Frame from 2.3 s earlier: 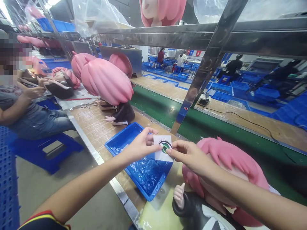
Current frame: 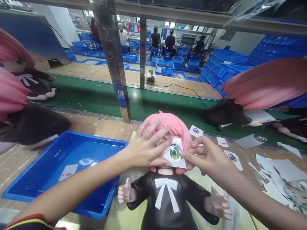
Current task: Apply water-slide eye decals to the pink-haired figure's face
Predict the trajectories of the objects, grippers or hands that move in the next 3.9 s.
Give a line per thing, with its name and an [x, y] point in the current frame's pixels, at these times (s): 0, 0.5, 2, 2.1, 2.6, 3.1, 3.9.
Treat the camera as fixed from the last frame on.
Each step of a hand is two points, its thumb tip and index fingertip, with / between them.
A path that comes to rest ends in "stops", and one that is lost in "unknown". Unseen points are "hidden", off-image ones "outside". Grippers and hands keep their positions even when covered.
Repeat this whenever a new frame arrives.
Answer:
white eye decal sheet: [175, 153] [174, 152] [212, 166] [232, 147] [274, 163] stops
left hand: [170, 166]/[175, 141] [169, 171]/[175, 144] [169, 172]/[169, 146] [166, 168]/[168, 146] [161, 162]/[166, 146] [177, 166]/[177, 137] [179, 166]/[177, 136]
right hand: [178, 150]/[193, 147] [180, 154]/[194, 149] [223, 170]/[220, 166] [242, 157]/[236, 153] [220, 161]/[217, 161] [235, 180]/[196, 182] [230, 178]/[196, 189]

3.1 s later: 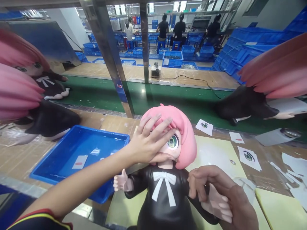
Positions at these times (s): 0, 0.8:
right hand: [236, 179]/[193, 178] [232, 177]/[193, 185]

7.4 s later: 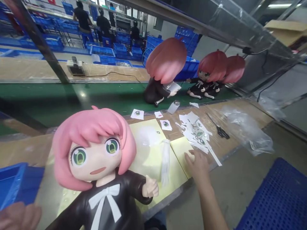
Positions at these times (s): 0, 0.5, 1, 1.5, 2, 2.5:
yellow cloth: [182, 153] [191, 157] [154, 136] [95, 193] [110, 201] [99, 201]
right hand: [185, 153]/[188, 152] [191, 143]/[196, 149] [148, 144]/[152, 135] [114, 150]/[121, 155] [119, 151]/[128, 156] [117, 156]/[129, 164]

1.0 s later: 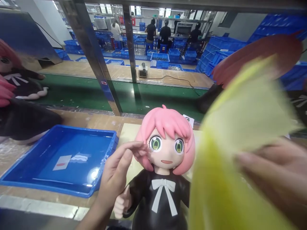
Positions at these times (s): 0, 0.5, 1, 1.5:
yellow cloth: [235, 150] [167, 174] [179, 188] [167, 182]
left hand: [131, 149]/[141, 145] [152, 144]/[148, 147] [141, 138]/[149, 151] [154, 146]/[148, 159]
right hand: [228, 156]/[226, 148] [189, 147]/[187, 153] [189, 149]/[190, 156] [185, 153]/[189, 165]

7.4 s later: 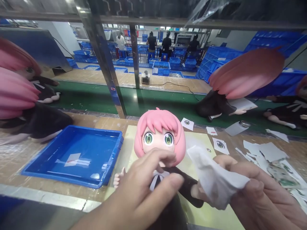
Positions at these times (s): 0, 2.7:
white wiping tissue: [216, 179] [204, 195]
left hand: [174, 173]/[178, 163] [106, 177]/[108, 169]
right hand: [250, 178]/[221, 178] [221, 180]/[209, 168]

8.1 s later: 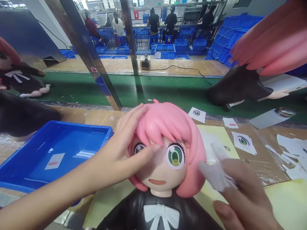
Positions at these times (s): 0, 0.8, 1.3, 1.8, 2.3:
white wiping tissue: [217, 172] [205, 193] [206, 180] [207, 168] [198, 161]
left hand: [158, 144]/[148, 107] [133, 108]/[151, 108] [154, 116]/[164, 106] [176, 158]/[155, 107] [169, 151]/[159, 108]
right hand: [220, 199]/[203, 182] [215, 198]/[195, 190] unknown

